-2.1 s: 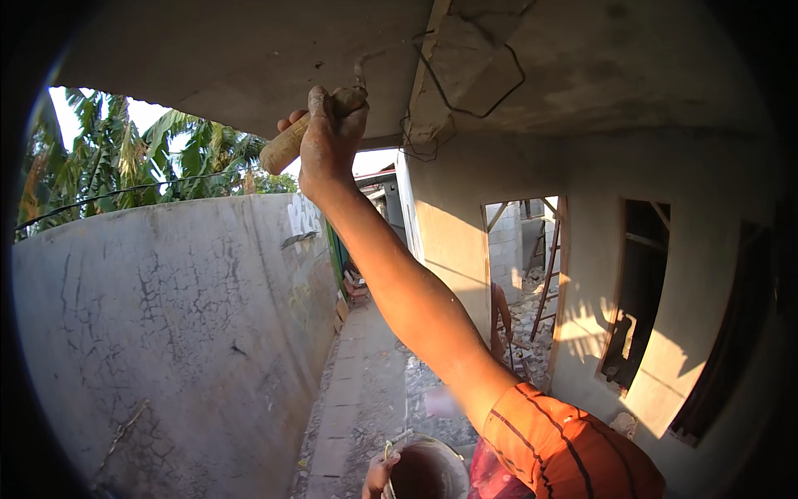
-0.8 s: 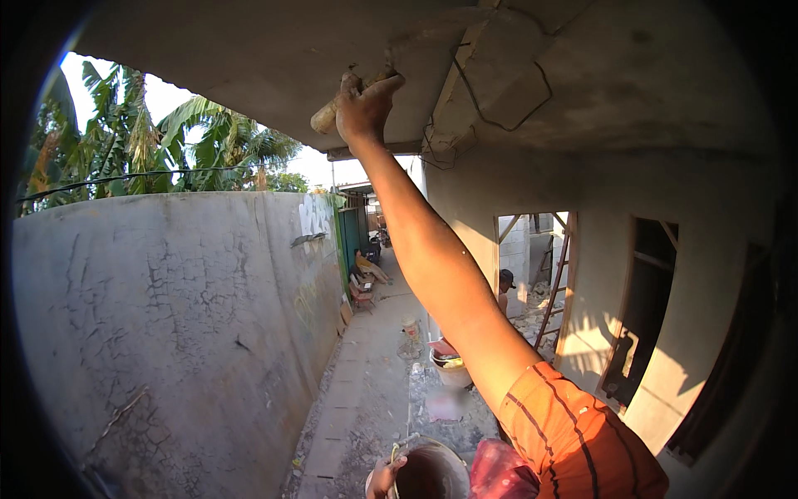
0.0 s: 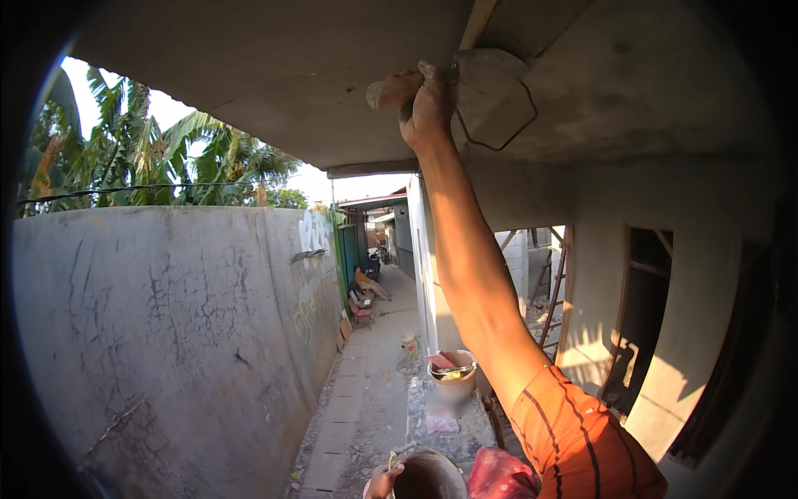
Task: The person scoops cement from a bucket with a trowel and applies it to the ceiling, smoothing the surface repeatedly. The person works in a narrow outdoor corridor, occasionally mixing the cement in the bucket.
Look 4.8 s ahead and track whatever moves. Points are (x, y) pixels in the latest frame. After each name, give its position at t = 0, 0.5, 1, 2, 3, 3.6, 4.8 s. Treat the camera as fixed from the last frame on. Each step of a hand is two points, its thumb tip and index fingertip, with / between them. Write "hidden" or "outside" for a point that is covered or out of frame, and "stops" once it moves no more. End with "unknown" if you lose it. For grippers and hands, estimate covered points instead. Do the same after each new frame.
wooden-handled trowel: (449, 72) (436, 58) (375, 113) (439, 486) (447, 476) outside outside
cement bucket with wire handle: (424, 478) (429, 476) (428, 471) (426, 490) outside outside outside
left hand: (402, 466)/(404, 466) (402, 465)/(407, 462) (400, 462)/(404, 466) (399, 459)/(407, 458) (375, 458)/(384, 464) (388, 459)/(395, 467) (412, 453)/(416, 463)
right hand: (423, 66)/(420, 69) (388, 64)/(416, 65) (352, 141)/(373, 128) (458, 481)/(460, 478) (436, 472)/(438, 478) outside outside

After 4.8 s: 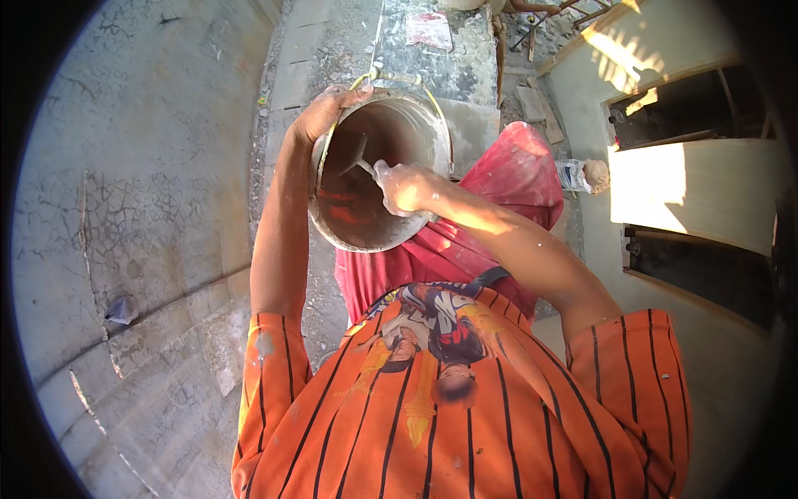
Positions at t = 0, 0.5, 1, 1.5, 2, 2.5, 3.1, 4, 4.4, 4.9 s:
wooden-handled trowel: (359, 162) (377, 165) (395, 189) (391, 200) (390, 205) (380, 191) (353, 173) (374, 135) (378, 135) (389, 143)
left hand: (361, 88)/(368, 103) (372, 86)/(375, 104) (366, 83)/(373, 104) (360, 86)/(367, 104) (358, 87)/(364, 107) (348, 91)/(354, 104) (345, 95)/(352, 104) (361, 91)/(367, 104) stops
right hand: (399, 198)/(394, 180) (410, 203)/(407, 186) (418, 217)/(416, 202) (416, 221)/(415, 206) (419, 221)/(413, 208) (409, 214)/(404, 195) (389, 203)/(386, 189) (410, 171)/(404, 156) (399, 182)/(403, 176) (400, 187)/(399, 180)

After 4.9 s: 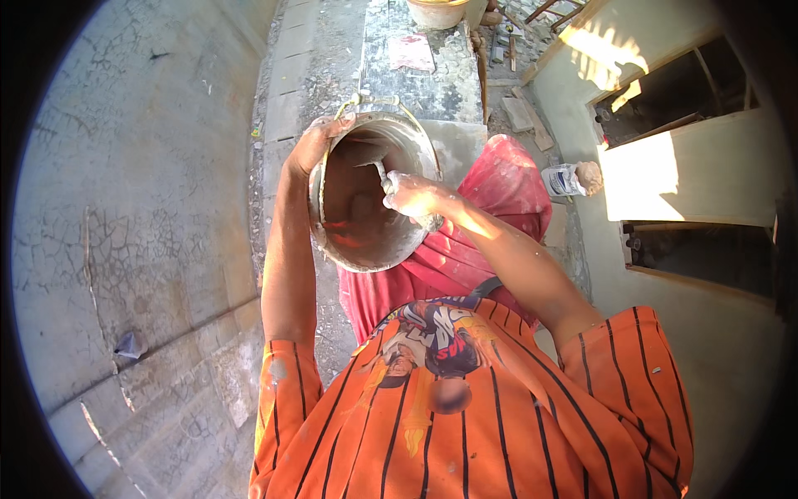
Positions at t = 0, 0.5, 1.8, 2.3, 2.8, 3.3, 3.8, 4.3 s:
wooden-handled trowel: (380, 168) (396, 176) (391, 211) (395, 184) (461, 232) (403, 239) (396, 178) (395, 196)
cement bucket with wire handle: (374, 191) (373, 187) (316, 172) (329, 163) (327, 166) (338, 173) (373, 185) (372, 197)
left hand: (348, 117)/(357, 129) (348, 106)/(358, 119) (243, 154)/(252, 153) (256, 131)/(268, 133) (256, 132)/(272, 134) (269, 123)/(287, 128) (344, 116)/(354, 128) (345, 134)/(345, 157)
right hand: (394, 210)/(393, 203) (427, 199)/(424, 182) (420, 264)/(421, 237) (460, 214)/(433, 179) (535, 239)/(510, 205) (450, 265)/(444, 251) (428, 177)/(426, 175) (428, 175)/(428, 175)

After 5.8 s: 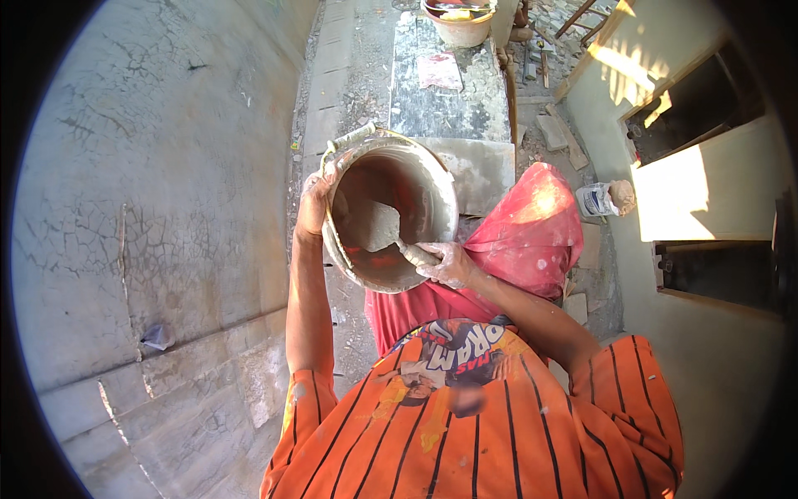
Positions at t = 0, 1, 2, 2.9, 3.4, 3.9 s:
wooden-handled trowel: (395, 238) (489, 57) hidden hidden hidden hidden
cement bucket with wire handle: (389, 211) (416, 180) (485, 120) (658, 137) (564, 105) (559, 124)
left hand: (331, 169)/(347, 164) (383, 118)/(387, 125) (394, 46)/(419, 46) outside (427, 19)/(459, 5) (440, 35)/(473, 27)
right hand: (420, 270)/(417, 250) (548, 161)/(559, 122) unknown

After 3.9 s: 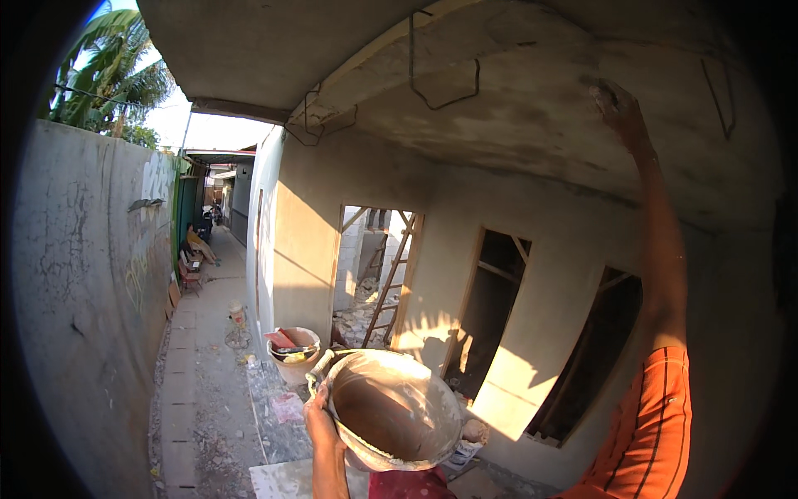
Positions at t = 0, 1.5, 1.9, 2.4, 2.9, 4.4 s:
wooden-handled trowel: (583, 65) (553, 60) (588, 60) (634, 99) (556, 71) (571, 42)
cement bucket with wire handle: (391, 409) (409, 417) (420, 418) (416, 415) (410, 413) (421, 423)
left hand: (322, 386)/(334, 378) (359, 397)/(366, 392) (375, 397)/(381, 388) (360, 393)/(369, 385) (352, 392)/(363, 387) (375, 403)/(381, 396)
right hand: (594, 99)/(596, 85) (545, 94)/(558, 83) (589, 94)/(597, 87) (629, 129)/(635, 121) (566, 101)/(571, 88) (576, 71)/(586, 64)

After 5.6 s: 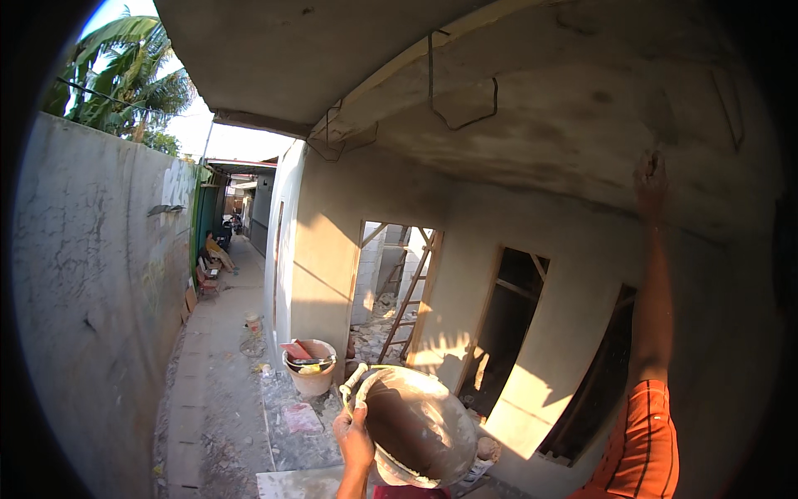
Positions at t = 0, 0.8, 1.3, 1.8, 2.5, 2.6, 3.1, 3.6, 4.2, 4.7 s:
wooden-handled trowel: (658, 135) (576, 77) (626, 71) (668, 118) (646, 98) (662, 120) (396, 389) outside (298, 441) (297, 445)
cement bucket with wire handle: (415, 425) (409, 430) (421, 430) (423, 430) (413, 432) (402, 434) (311, 458) outside (282, 451) (280, 453)
left hand: (360, 406)/(367, 400) (350, 414)/(359, 411) (367, 413)/(376, 407) (372, 413)/(377, 407) (373, 434)/(368, 416) (357, 440)/(348, 416) (265, 488)/(244, 462) outside (270, 477)/(264, 474) (262, 475)/(254, 476)
right hand: (632, 158)/(642, 150) (566, 103)/(580, 100) (621, 101)/(630, 95) (657, 148)/(663, 139) (648, 120)/(649, 102) (661, 143)/(661, 125) (431, 407)/(437, 403) (356, 474)/(351, 467) outside/(384, 492) outside

